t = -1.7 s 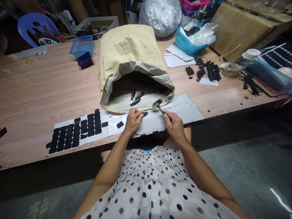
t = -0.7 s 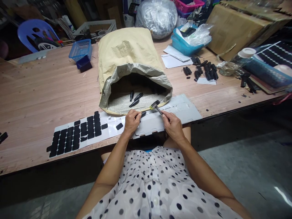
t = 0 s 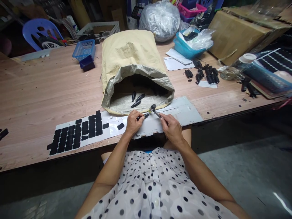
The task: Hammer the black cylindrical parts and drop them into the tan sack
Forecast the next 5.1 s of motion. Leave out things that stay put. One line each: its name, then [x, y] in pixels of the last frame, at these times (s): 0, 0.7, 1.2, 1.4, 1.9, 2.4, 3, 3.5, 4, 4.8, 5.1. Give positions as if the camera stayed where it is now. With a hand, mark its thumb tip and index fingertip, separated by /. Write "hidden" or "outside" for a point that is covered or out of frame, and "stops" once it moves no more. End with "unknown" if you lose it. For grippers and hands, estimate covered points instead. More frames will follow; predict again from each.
small metal hammer: [160, 116] [159, 117] [160, 117] [162, 115] [161, 116] [164, 114] [165, 109] [164, 109] [164, 109] [159, 121] [158, 122]
black cylindrical part: [144, 117] [143, 117] [143, 117] [143, 117] [144, 116] [146, 124] hidden hidden hidden hidden hidden
black cylindrical part: [136, 104] [136, 104] [136, 104] [136, 104] [136, 104] [136, 104] [136, 104] [138, 104] [144, 117] stops
left hand: [143, 117]/[144, 118] [144, 118]/[145, 118] [143, 117]/[145, 116] [143, 119]/[144, 116] [143, 118]/[143, 117] [144, 125]/[146, 125] [148, 142]/[147, 140] [142, 110]/[142, 108] [142, 118]/[142, 116] [145, 119]/[145, 117] [146, 118]/[145, 118]
right hand: [161, 118]/[157, 114] [161, 120]/[155, 115] [162, 119]/[157, 114] [164, 117]/[159, 113] [163, 118]/[158, 114] [166, 115]/[161, 111] [165, 110]/[163, 106] [165, 110]/[163, 107] [165, 109]/[163, 106] [160, 122]/[155, 116] [160, 123]/[154, 117]

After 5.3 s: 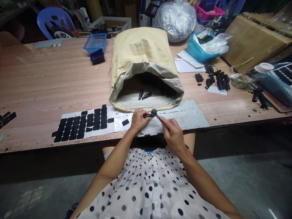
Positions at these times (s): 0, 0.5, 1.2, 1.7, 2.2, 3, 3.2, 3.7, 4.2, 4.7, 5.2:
small metal hammer: [162, 121] [168, 109] [167, 109] [167, 110] [166, 110] [167, 110] [167, 110] [167, 110] [169, 112] [162, 120] [165, 119]
black cylindrical part: [149, 116] [148, 114] [140, 110] hidden hidden hidden hidden hidden hidden hidden hidden
black cylindrical part: [147, 96] [147, 96] [147, 96] [147, 96] [147, 96] [146, 115] [147, 115] stops
left hand: [149, 118]/[149, 117] [149, 116]/[149, 116] [137, 105]/[141, 116] [151, 144]/[148, 148] [151, 108]/[151, 107] [145, 116]/[147, 115] [145, 117]/[147, 115] [146, 118]/[147, 116] [146, 119]/[147, 116] [148, 118]/[149, 116] [149, 118]/[150, 116]
right hand: [163, 123]/[157, 117] [169, 112]/[165, 107] [168, 111]/[166, 108] [168, 111]/[165, 108] [167, 111]/[165, 108] [167, 111]/[164, 107] [167, 111]/[165, 107] [167, 111]/[165, 107] [169, 113]/[165, 107] [163, 123]/[158, 117] [166, 122]/[161, 115]

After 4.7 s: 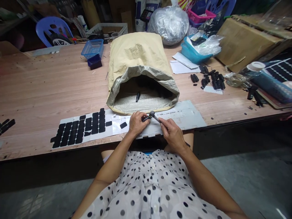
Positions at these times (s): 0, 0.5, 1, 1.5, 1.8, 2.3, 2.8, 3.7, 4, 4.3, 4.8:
small metal hammer: [160, 122] [162, 120] [161, 123] [164, 119] [164, 120] [164, 121] [163, 121] [164, 120] [167, 119] stops
right hand: [162, 124]/[157, 119] [164, 123]/[159, 116] [162, 125]/[157, 118] [165, 121]/[160, 115] [164, 122]/[160, 116] [165, 123]/[160, 117] [165, 123]/[159, 116] [165, 122]/[160, 114] [168, 121]/[164, 115] stops

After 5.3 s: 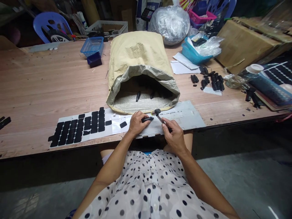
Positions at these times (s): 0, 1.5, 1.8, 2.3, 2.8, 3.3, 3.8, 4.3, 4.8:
small metal hammer: [164, 122] [168, 113] [167, 113] [166, 113] [166, 113] [166, 113] [167, 113] [166, 115] [162, 120]
black cylindrical part: [147, 119] [160, 148] [146, 146] hidden hidden hidden hidden hidden hidden
black cylindrical part: [138, 96] [138, 96] [138, 96] [137, 96] [143, 109] [144, 115] stops
left hand: [148, 120]/[149, 118] [158, 147]/[160, 146] [149, 149]/[150, 145] [140, 99]/[138, 98] [146, 109]/[144, 112] [146, 116]/[146, 119] [144, 120]/[146, 116] [147, 118]/[147, 116] [147, 118]/[148, 116]
right hand: [163, 124]/[160, 118] [169, 114]/[165, 110] [168, 114]/[164, 110] [167, 115]/[164, 110] [167, 114]/[164, 110] [167, 114]/[165, 110] [167, 114]/[165, 110] [167, 118]/[163, 110] [162, 123]/[156, 116]

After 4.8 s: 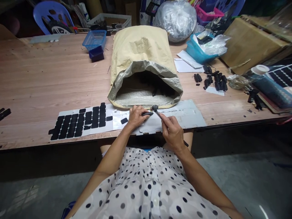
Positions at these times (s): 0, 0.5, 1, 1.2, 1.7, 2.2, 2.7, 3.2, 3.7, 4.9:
small metal hammer: [162, 119] [158, 122] [169, 110] [168, 110] [168, 111] [166, 110] [166, 111] [165, 110] [167, 110] [168, 112]
black cylindrical part: [147, 114] [147, 114] [146, 114] [146, 113] [144, 112] [152, 138] hidden hidden hidden hidden
black cylindrical part: [155, 92] [155, 92] [155, 92] [155, 92] [155, 92] [155, 92] [155, 92] [152, 91] [148, 112] [149, 113]
left hand: [148, 116]/[149, 114] [149, 116]/[149, 115] [147, 116]/[149, 114] [145, 114]/[148, 113] [143, 111]/[146, 113] [150, 136]/[149, 139] [150, 149]/[151, 146] [152, 94]/[150, 93] [145, 114]/[147, 114] [147, 116]/[148, 113]
right hand: [163, 121]/[157, 114] [159, 123]/[153, 116] [169, 110]/[166, 107] stops

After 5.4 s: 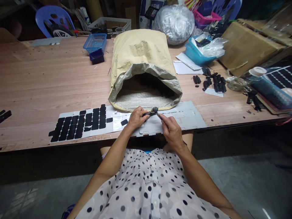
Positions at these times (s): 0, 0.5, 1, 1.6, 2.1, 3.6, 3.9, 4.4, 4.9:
small metal hammer: [162, 120] [158, 121] [158, 121] [169, 111] [167, 112] stops
black cylindrical part: hidden hidden hidden hidden hidden hidden hidden [143, 95] [144, 108]
left hand: [148, 115]/[150, 113] [148, 115]/[150, 115] [147, 117]/[148, 114] [145, 114]/[146, 115] [142, 109]/[143, 116] [142, 86]/[142, 85] unknown
right hand: [163, 121]/[157, 114] [159, 121]/[153, 115] [159, 120]/[153, 114] [169, 112]/[166, 108] [168, 113]/[165, 109] stops

